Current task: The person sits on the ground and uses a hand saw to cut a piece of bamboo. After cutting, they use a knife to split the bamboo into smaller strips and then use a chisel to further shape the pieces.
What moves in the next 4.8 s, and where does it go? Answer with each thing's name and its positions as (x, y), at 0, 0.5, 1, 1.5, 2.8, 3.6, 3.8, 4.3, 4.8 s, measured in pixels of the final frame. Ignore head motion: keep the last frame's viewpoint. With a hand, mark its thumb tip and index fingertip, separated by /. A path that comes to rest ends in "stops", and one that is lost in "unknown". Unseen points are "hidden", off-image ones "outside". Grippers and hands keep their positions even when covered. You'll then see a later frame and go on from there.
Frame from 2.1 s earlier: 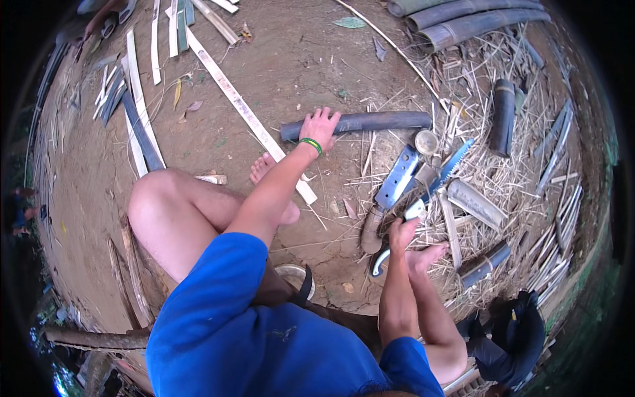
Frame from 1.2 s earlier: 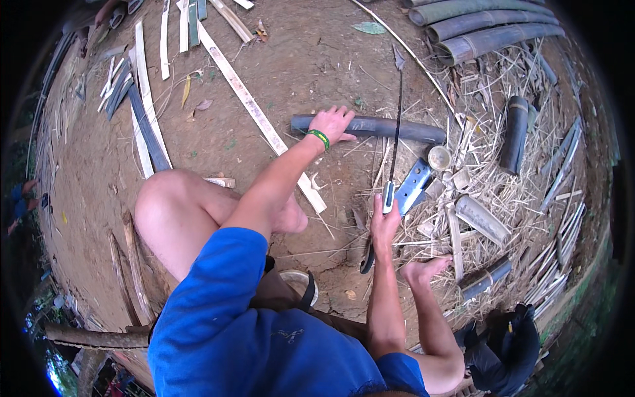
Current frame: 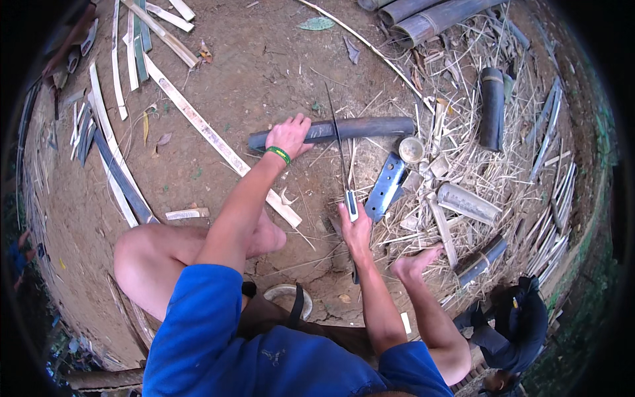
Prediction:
hand saw with white and black handle: (345, 179) (343, 171) (341, 138) (344, 157) (418, 203) (407, 210) (406, 208) stops
short dark bamboo strip: (291, 135) (292, 139) (297, 143) (297, 138) (344, 129) (374, 130) (370, 130) stops
left hand: (309, 146)/(305, 125) (311, 147)/(307, 126) (313, 154)/(312, 130) (314, 149)/(312, 125) (361, 140)/(349, 123) (405, 138)/(400, 124) (401, 137)/(395, 124) stops
right hand: (341, 205)/(348, 209) (339, 194)/(346, 197) (336, 162)/(340, 172) (338, 187)/(343, 190) (402, 220)/(401, 226) (395, 217)/(395, 223) (393, 216)/(392, 221) stops

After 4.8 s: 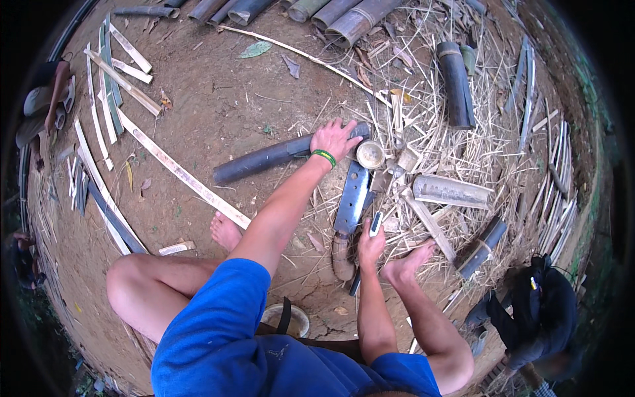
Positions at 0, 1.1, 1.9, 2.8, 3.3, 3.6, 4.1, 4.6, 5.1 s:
hand saw with white and black handle: (379, 210) (380, 210) (438, 212) (339, 201) (335, 181) (337, 186) stops
long dark bamboo tube: (291, 151) (294, 151) (320, 159) (331, 155) stops
short dark bamboo strip: (328, 137) (305, 118) stops
left hand: (360, 139)/(352, 122) (311, 118)/(287, 102) (303, 177)/(290, 156) (314, 167)/(310, 153) (316, 166)/(312, 153) (314, 168)/(312, 153) (328, 157)/(314, 151) stops
right hand: (368, 220)/(370, 228) (369, 219)/(373, 227) (415, 213)/(417, 221) (331, 221)/(339, 225) (329, 202)/(338, 209) stops

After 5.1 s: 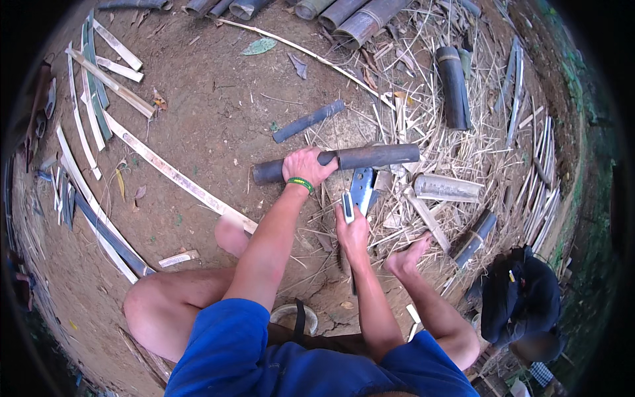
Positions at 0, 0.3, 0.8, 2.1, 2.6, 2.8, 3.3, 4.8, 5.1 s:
hand saw with white and black handle: (344, 189) (346, 193) (343, 185) (397, 196) (384, 118) (393, 133) (358, 183) (343, 211) (339, 204)
long dark bamboo tube: (336, 160) (337, 161) (335, 159) (337, 177) (301, 136) (312, 140) (327, 152) (326, 156) (322, 154)
left hand: (337, 159)/(318, 156) (337, 160)/(320, 155) (324, 170)/(316, 155) (320, 186)/(318, 166) (282, 161)/(270, 142) (295, 160)/(286, 139) (313, 165)/(307, 145) (313, 167)/(307, 153) (311, 165)/(307, 152)
right hand: (339, 205)/(344, 212) (340, 208)/(345, 213) (337, 204)/(342, 210) (375, 212)/(378, 218) (369, 147)/(376, 150) (379, 149)/(383, 157) (351, 204)/(356, 202) (337, 218)/(344, 217) (337, 217)/(342, 217)

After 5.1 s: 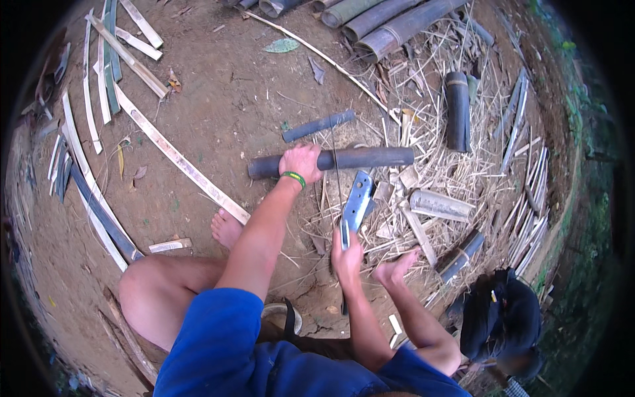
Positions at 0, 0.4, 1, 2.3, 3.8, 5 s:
hand saw with white and black handle: (342, 210) (346, 221) (344, 200) (344, 176) (348, 212) (348, 201)
right hand: (339, 222)/(343, 223) (340, 223)/(345, 224) (338, 213)/(341, 217) (341, 205)/(346, 203) (340, 221)/(345, 225) (344, 218)/(349, 215)

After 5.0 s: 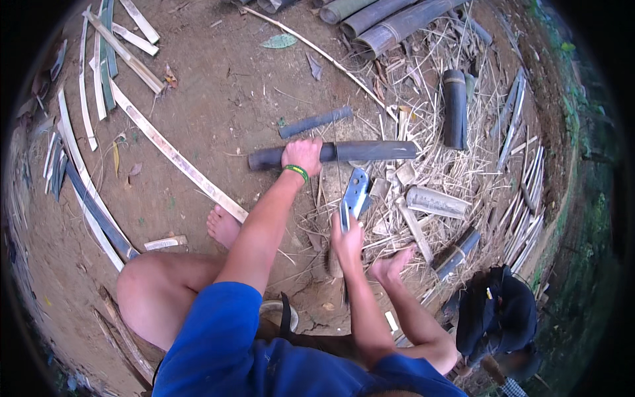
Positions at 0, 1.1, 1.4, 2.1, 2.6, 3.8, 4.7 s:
hand saw with white and black handle: (342, 197) (341, 163) (341, 164) (343, 167) (343, 193) (353, 184) (346, 173)
long dark bamboo tube: (332, 152) (336, 151) (335, 154) (336, 150) (332, 148) (333, 154) (330, 132)
right hand: (338, 214)/(343, 211) (337, 189)/(339, 195) (336, 191)/(339, 198) (336, 191)/(341, 195) (340, 207)/(345, 207) (343, 200)/(345, 206) (341, 191)/(347, 199)

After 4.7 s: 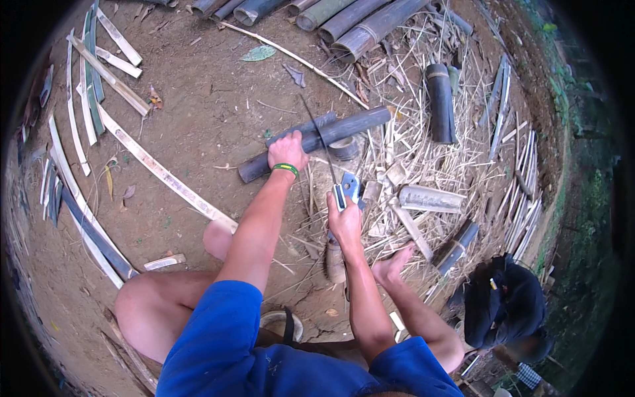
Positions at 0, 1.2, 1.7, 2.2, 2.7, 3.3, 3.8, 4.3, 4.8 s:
hand saw with white and black handle: (334, 179) (340, 206) (337, 192) (336, 213) (338, 195) (340, 221) (336, 187) (337, 216) (341, 212)
long dark bamboo tube: (316, 140) (326, 170) (327, 169) (322, 170) (330, 169) (323, 170) (327, 170) (324, 167) (328, 155)
left hand: (302, 155)/(297, 142) (310, 179)/(309, 165) (311, 181)/(311, 166) (308, 181)/(310, 165) (311, 179)/(311, 163) (310, 178)/(310, 165) (310, 180)/(310, 166) (307, 172)/(306, 157) (310, 168)/(305, 150)
right hand: (332, 197)/(338, 204) (337, 224)/(343, 229) (334, 217)/(340, 222) (334, 225)/(339, 224) (333, 217)/(337, 219) (337, 227)/(341, 229) (334, 215)/(338, 217) (333, 229)/(338, 226) (338, 227)/(343, 229)

